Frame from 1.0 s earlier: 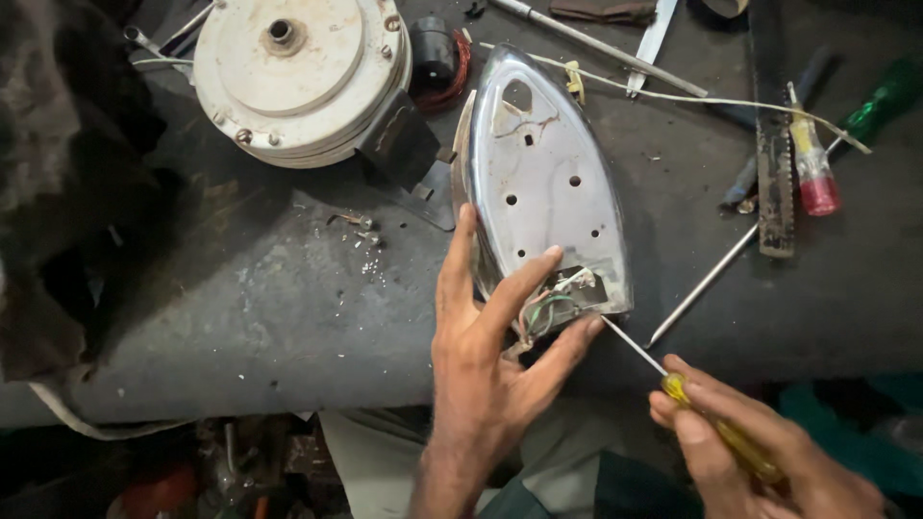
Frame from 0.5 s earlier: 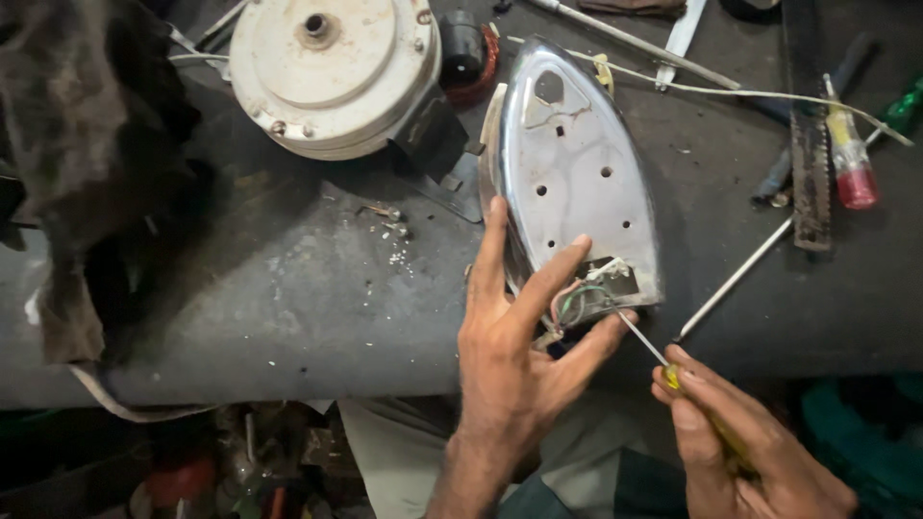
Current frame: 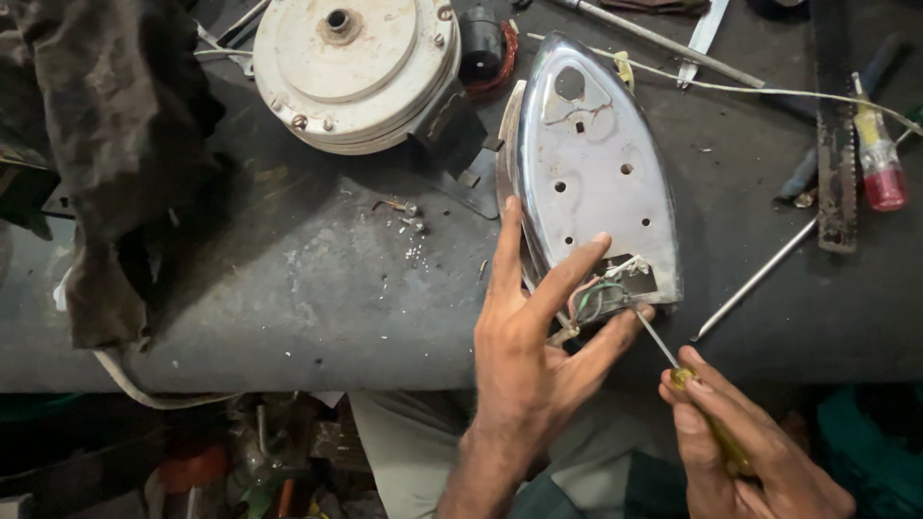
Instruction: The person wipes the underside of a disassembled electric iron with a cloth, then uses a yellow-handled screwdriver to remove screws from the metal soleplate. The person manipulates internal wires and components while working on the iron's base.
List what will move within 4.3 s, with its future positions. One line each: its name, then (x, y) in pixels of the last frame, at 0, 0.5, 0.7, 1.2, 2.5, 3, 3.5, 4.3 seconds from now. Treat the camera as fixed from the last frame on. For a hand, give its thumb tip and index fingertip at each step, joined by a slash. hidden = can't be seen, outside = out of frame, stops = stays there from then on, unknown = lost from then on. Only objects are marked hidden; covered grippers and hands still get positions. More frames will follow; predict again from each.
yellow-handled screwdriver: (687, 383) (682, 388) (680, 385) (653, 391) (663, 368) (653, 364) (652, 365) (649, 372)
chrome iron cover: (596, 176) (596, 176) (596, 176) (596, 176) (584, 155) stops
left hand: (637, 320)/(597, 241) (638, 318)/(593, 237) (637, 318)/(591, 238) (623, 317)/(602, 251) (613, 295)/(601, 252) (601, 304)/(569, 269) (588, 314)/(603, 278) (588, 307)/(607, 275)
right hand: (697, 397)/(698, 377) (693, 408)/(696, 386) (692, 415)/(695, 372) (668, 377)/(627, 372) (656, 354)/(626, 344) (672, 350)/(642, 328) (675, 348)/(642, 328) (660, 355)/(626, 324)

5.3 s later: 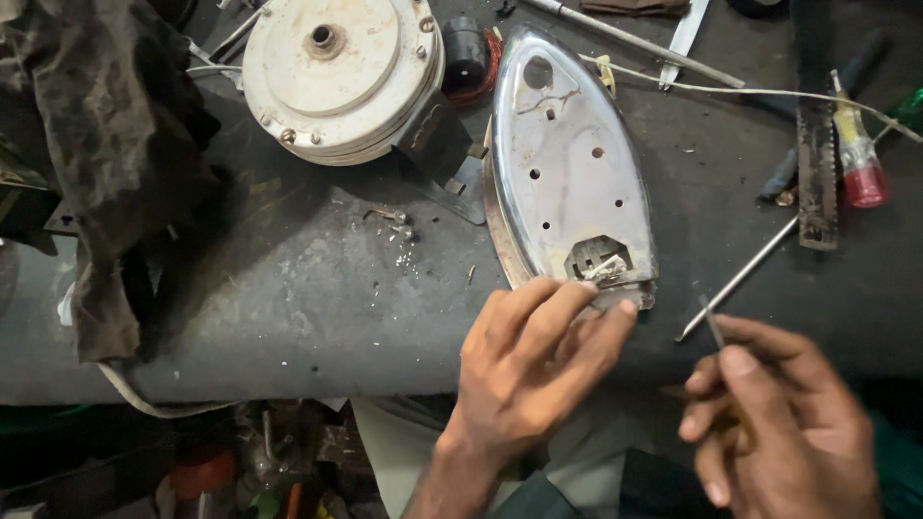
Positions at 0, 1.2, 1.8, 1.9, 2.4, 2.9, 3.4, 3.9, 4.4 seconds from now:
yellow-handled screwdriver: (733, 378) (608, 27) hidden hidden hidden hidden hidden hidden hidden
chrome iron cover: (570, 163) (570, 163) (570, 163) (570, 163) (576, 170) (594, 162) (621, 169) (614, 178) (616, 190)
sleeved red and green wire bundle: hidden (545, 330) (567, 331) (568, 322) (557, 315) (561, 321) (557, 320) (558, 325) (570, 315)
left hand: (591, 320)/(626, 307) (371, 239)/(351, 229) (589, 344)/(565, 316) (588, 343)/(564, 313) (575, 333)/(550, 291) (568, 337)/(554, 309) (568, 329)/(553, 302) (589, 335)/(578, 300) (621, 321)/(591, 275)
right hand: (738, 359)/(722, 329) (593, 30)/(597, 3) (602, 52)/(590, 45) (576, 102)/(579, 77) (579, 112)/(579, 71) (603, 94)/(596, 29) (609, 140)/(592, 51) (607, 143)/(587, 69) (599, 154)/(577, 78)

